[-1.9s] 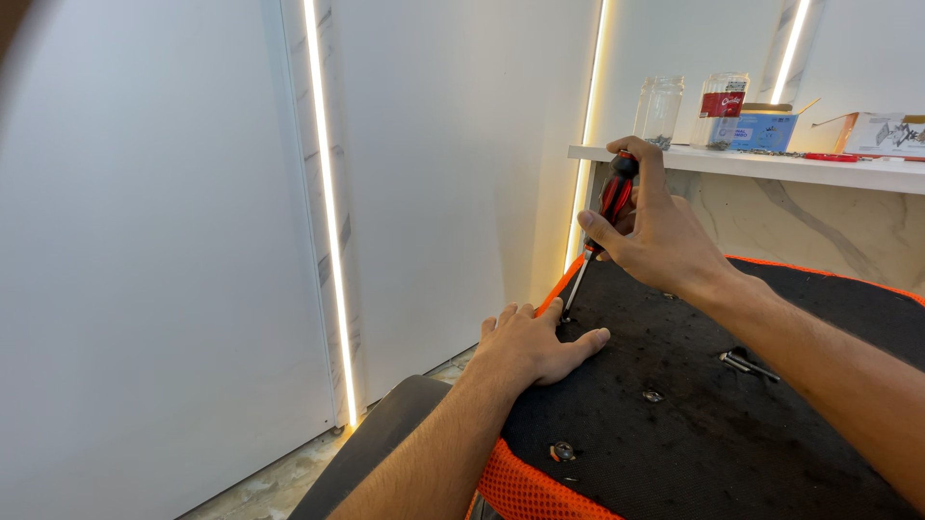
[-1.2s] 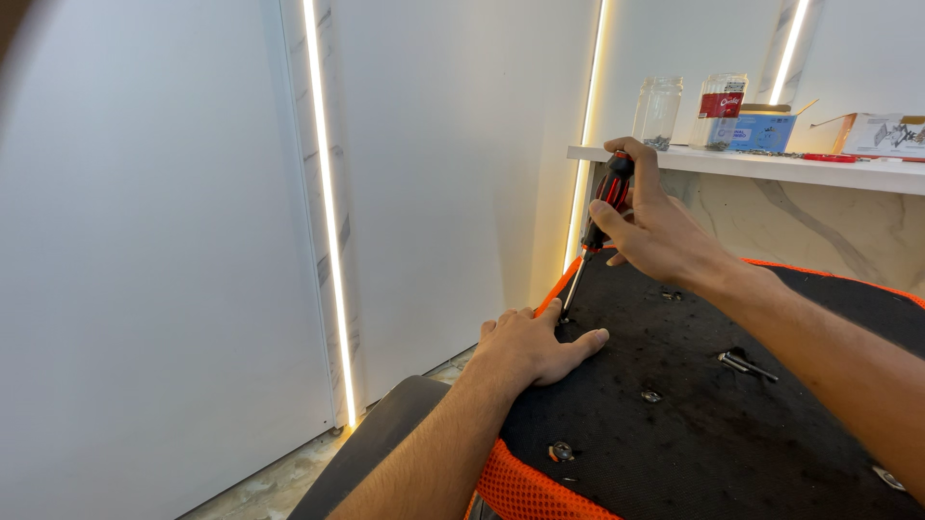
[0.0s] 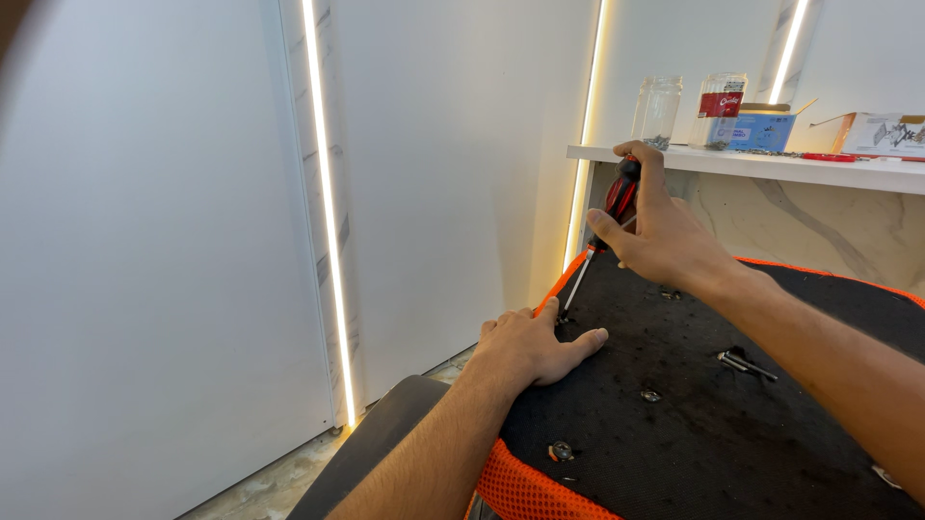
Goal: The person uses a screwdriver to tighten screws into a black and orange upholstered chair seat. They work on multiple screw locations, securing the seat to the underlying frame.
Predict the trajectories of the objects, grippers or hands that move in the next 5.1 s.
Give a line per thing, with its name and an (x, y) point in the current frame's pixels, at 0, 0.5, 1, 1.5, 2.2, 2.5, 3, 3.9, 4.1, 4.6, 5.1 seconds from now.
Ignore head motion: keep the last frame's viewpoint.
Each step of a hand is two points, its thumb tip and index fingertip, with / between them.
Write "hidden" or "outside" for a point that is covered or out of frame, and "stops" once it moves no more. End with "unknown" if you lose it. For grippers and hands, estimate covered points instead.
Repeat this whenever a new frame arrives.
right hand: (597, 223)/(629, 158) (598, 225)/(624, 153) (596, 218)/(629, 147) (575, 228)/(612, 149) (591, 223)/(631, 157) (588, 225)/(621, 150) (587, 224)/(616, 147) (592, 215)/(622, 147) (586, 228)/(619, 157) (590, 221)/(627, 148) (606, 227)/(625, 152)

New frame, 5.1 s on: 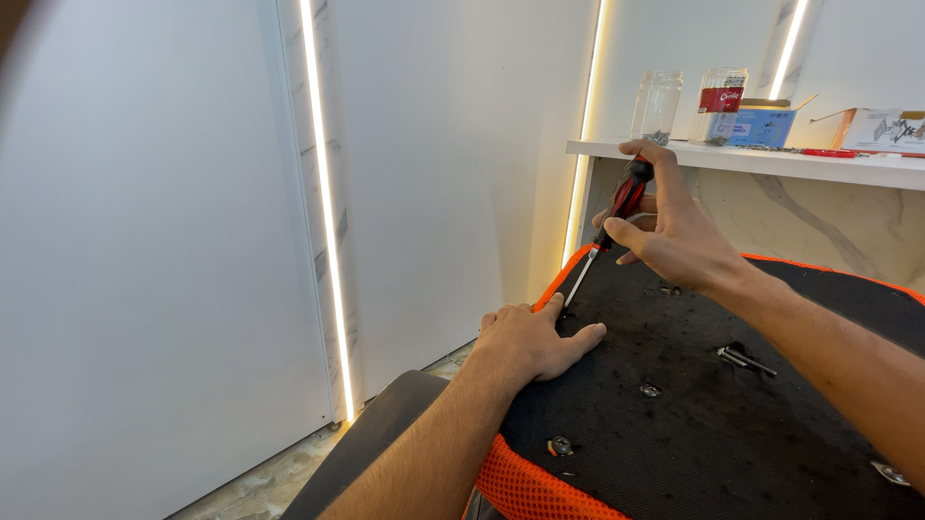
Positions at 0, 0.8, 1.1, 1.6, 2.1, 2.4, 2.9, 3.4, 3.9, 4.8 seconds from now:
right hand: (608, 221)/(628, 146) (609, 218)/(642, 164) (596, 219)/(628, 158) (601, 211)/(625, 149) (601, 216)/(624, 154) (594, 210)/(608, 148) (601, 217)/(637, 158) (599, 212)/(638, 150) (608, 216)/(634, 151) (591, 224)/(617, 152)

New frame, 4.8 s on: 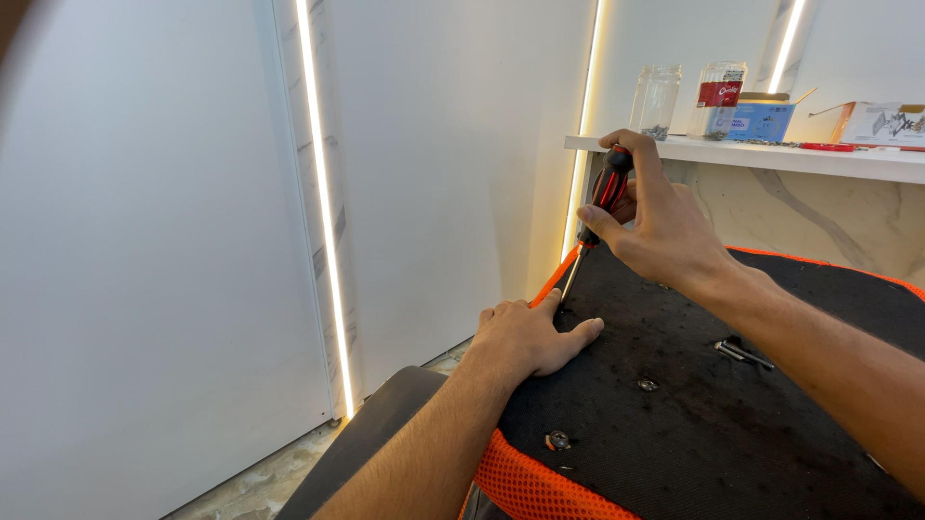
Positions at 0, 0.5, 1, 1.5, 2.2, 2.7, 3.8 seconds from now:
red and black screwdriver: (603, 201) (612, 202) (612, 201) (622, 203) (602, 203) stops

